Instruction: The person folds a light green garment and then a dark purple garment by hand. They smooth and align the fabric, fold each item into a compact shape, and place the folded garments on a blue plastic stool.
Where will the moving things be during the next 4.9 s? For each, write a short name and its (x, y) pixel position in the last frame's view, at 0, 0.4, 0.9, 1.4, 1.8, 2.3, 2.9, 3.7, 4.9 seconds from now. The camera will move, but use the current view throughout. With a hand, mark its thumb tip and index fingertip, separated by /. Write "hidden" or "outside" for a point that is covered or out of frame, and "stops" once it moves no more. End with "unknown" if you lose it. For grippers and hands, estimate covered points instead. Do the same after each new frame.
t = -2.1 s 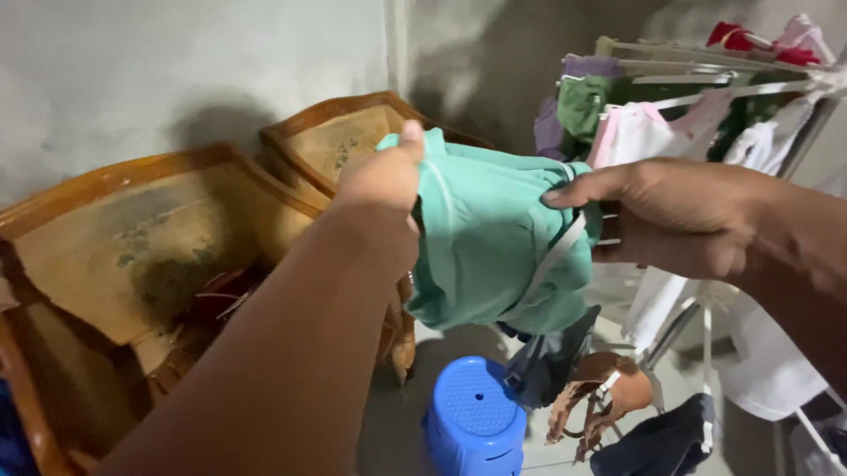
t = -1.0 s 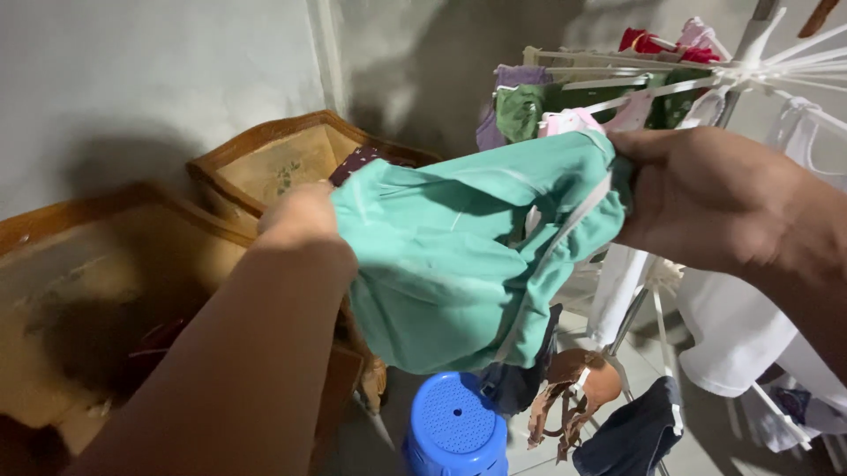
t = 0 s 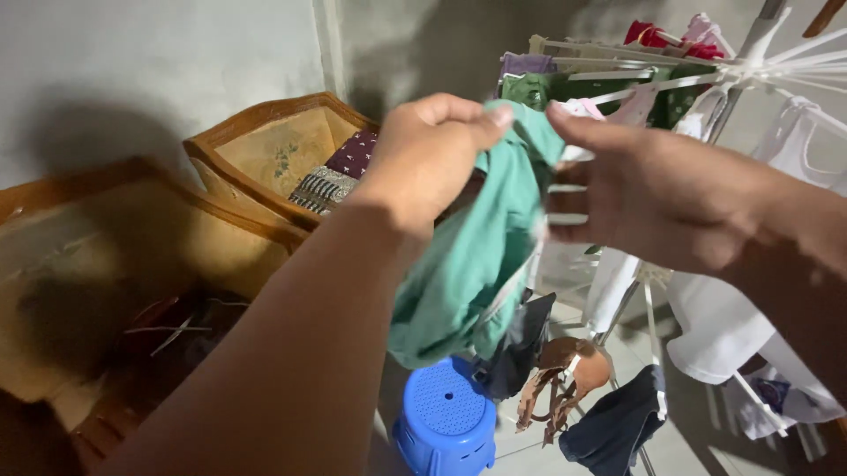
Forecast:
light green underwear: (479, 245) (520, 259) (534, 244) (519, 294) (518, 246) (564, 252) (511, 250) (527, 225) (524, 266)
left hand: (508, 112)/(499, 131) (514, 123)/(489, 139) (557, 191)/(541, 172) (562, 121)/(536, 159) (566, 93)/(577, 151) (535, 142)/(528, 158) (566, 94)/(587, 116) (476, 164)/(487, 170) (499, 220)/(452, 215)
right hand: (542, 116)/(530, 149) (558, 167)/(576, 125) (587, 97)/(521, 103) (571, 128)/(570, 99) (565, 132)/(536, 155) (590, 131)/(586, 150) (614, 84)/(566, 190) (610, 123)/(601, 136) (578, 106)/(585, 114)

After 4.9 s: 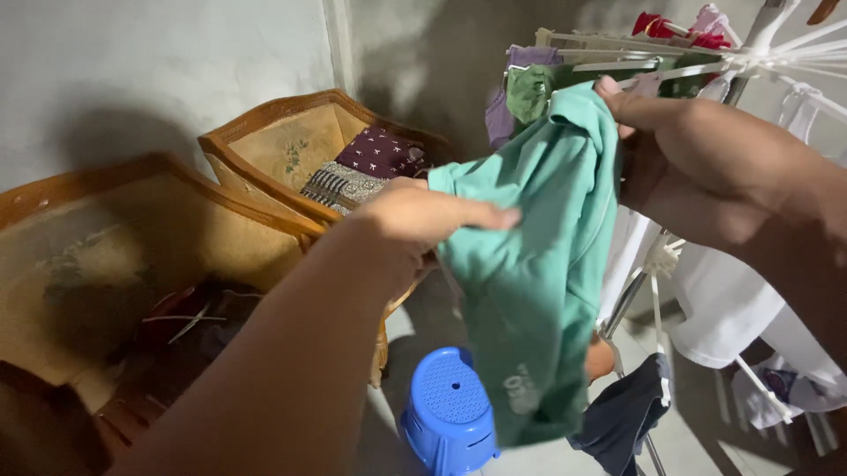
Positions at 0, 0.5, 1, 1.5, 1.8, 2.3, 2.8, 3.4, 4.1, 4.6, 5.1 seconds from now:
light green underwear: (536, 258) (531, 229) (533, 216) (553, 246) (563, 259) (546, 263) (560, 254) (503, 268) (515, 258) (544, 231) (555, 232)
left hand: (511, 210)/(464, 208) (559, 150)/(516, 160) (546, 142)/(529, 145) (540, 114)/(546, 131) (478, 116)/(486, 127) (466, 219)/(466, 192) (532, 209)/(497, 222) (517, 219)/(527, 217) (547, 153)/(542, 142) (505, 125)/(511, 169) (577, 82)/(548, 120)
right hand: (592, 97)/(598, 105) (595, 74)/(602, 80) (596, 68)/(598, 76) (562, 99)/(549, 132) (536, 128)/(535, 153) (613, 104)/(601, 113) (594, 108)/(578, 128) (620, 156)/(594, 153) (561, 101)/(513, 146) (576, 104)/(551, 123) (597, 75)/(574, 96)

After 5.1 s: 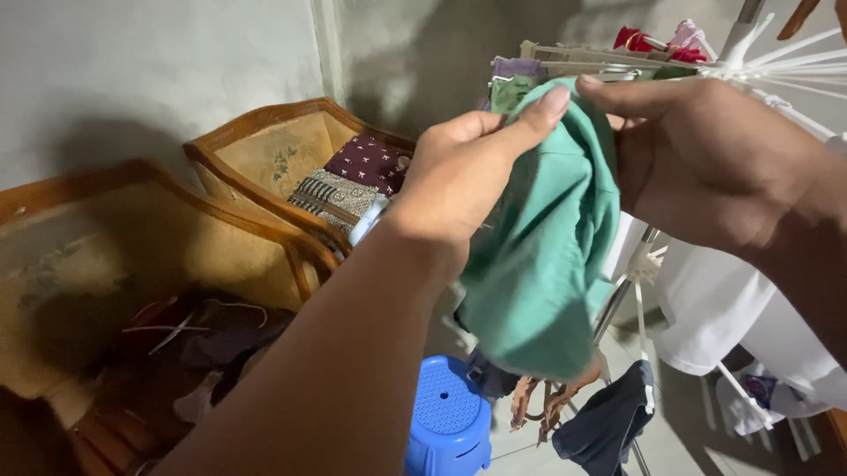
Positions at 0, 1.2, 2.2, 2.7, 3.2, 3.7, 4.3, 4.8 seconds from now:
light green underwear: (540, 238) (569, 231) (513, 231) (542, 285) (585, 382) (632, 398) (713, 467) (667, 445)
left hand: (558, 95)/(533, 131) (485, 135)/(541, 252) (529, 81)/(559, 125) (513, 175)/(513, 184) (554, 281)/(554, 292) (592, 339)/(597, 352) (666, 453)/(660, 445) (649, 463)/outside
right hand: (578, 87)/(557, 108) (598, 78)/(581, 89) (584, 104)/(560, 124) (599, 177)/(619, 193) (597, 294)/(571, 308) (642, 343)/(621, 355) (702, 424)/(683, 441) (704, 429)/(674, 424)

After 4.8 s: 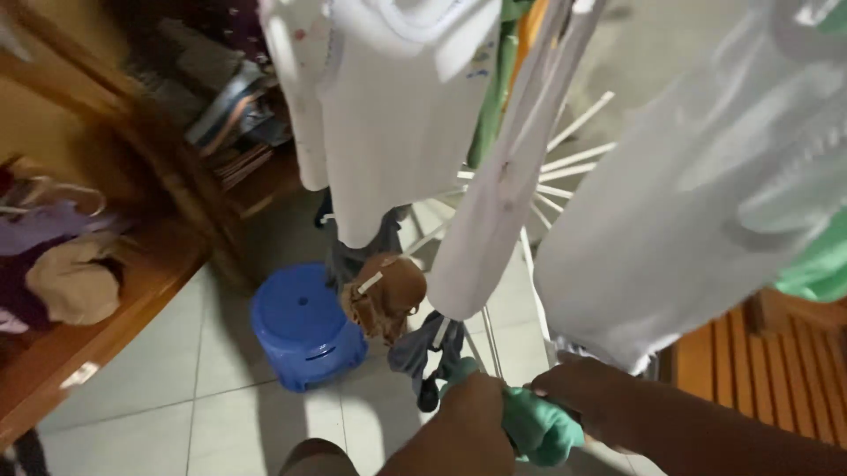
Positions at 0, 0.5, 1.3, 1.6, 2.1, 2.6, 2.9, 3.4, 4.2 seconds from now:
light green underwear: (532, 420) (478, 403) (425, 359) (433, 380) (431, 339) (456, 347) (466, 321) (465, 319) hidden
left hand: (516, 431)/(522, 448) (469, 401)/(473, 413) (377, 392)/(393, 321) (397, 342)/(389, 343) (412, 304)/(407, 314) (423, 324)/(420, 327) (438, 319)/(435, 307) (449, 342)/(449, 347) (471, 348)/(472, 342)
right hand: (564, 416)/(537, 404) (475, 364)/(478, 362) (421, 319)/(425, 312) (421, 338)/(423, 349) (420, 289)/(418, 281) (456, 308)/(458, 284) (456, 293)/(469, 277) (468, 317)/(480, 334) (492, 332)/(494, 334)

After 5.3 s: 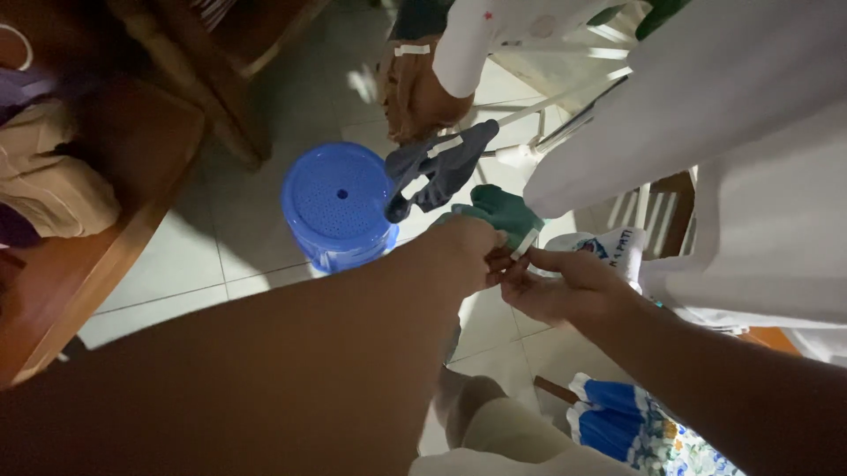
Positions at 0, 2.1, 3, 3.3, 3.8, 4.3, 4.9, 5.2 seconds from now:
light green underwear: (496, 216) (456, 238) stops
dark purple garment: (13, 225) (13, 225) (13, 225) (13, 225) (13, 225) (13, 225) (13, 225) (131, 75)
left hand: (502, 235)/(495, 246) (417, 239)/(403, 227) outside outside outside outside/(30, 146) (100, 121)/(101, 136) (104, 113)/(110, 123)
right hand: (523, 251)/(514, 257) (468, 170)/(501, 172) outside outside outside outside/(77, 18) (14, 85)/(82, 105) (99, 91)/(101, 113)

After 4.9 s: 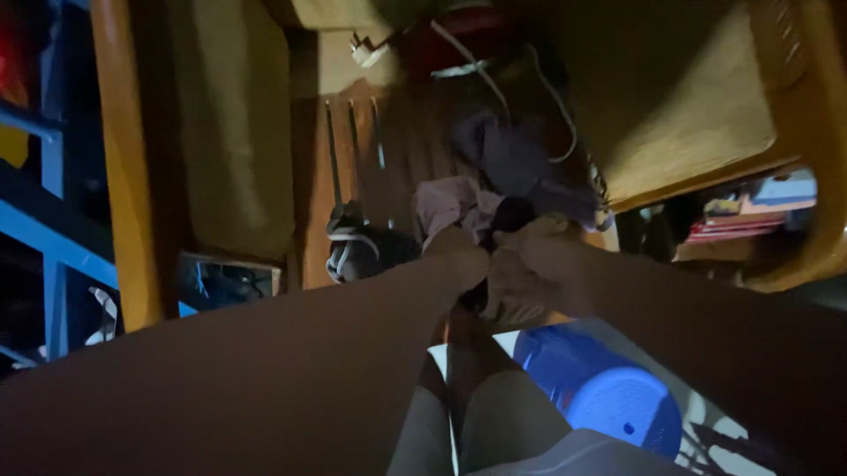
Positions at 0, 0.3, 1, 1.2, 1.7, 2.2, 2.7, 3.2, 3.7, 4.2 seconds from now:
dark purple garment: (510, 218) (509, 214) (481, 248) (483, 245) (508, 246) (532, 301) (635, 406) outside outside hidden
pale pink garment: (457, 208) (445, 217) (427, 218) (423, 219) (414, 207) (414, 207) (414, 207) (414, 207) (414, 207) hidden
left hand: (483, 268)/(469, 265) (494, 274)/(490, 281) (430, 260)/(423, 263) (437, 245)/(439, 250) (443, 270)/(448, 283) (502, 329)/(497, 208) (592, 355)/(596, 309) (829, 456)/(801, 397) unknown
right hand: (483, 246)/(489, 259) (501, 245)/(484, 254) (471, 266)/(494, 266) (487, 274)/(485, 269) (505, 252)/(483, 250) (563, 285)/(529, 258) (695, 343)/(634, 343) outside/(813, 373) unknown

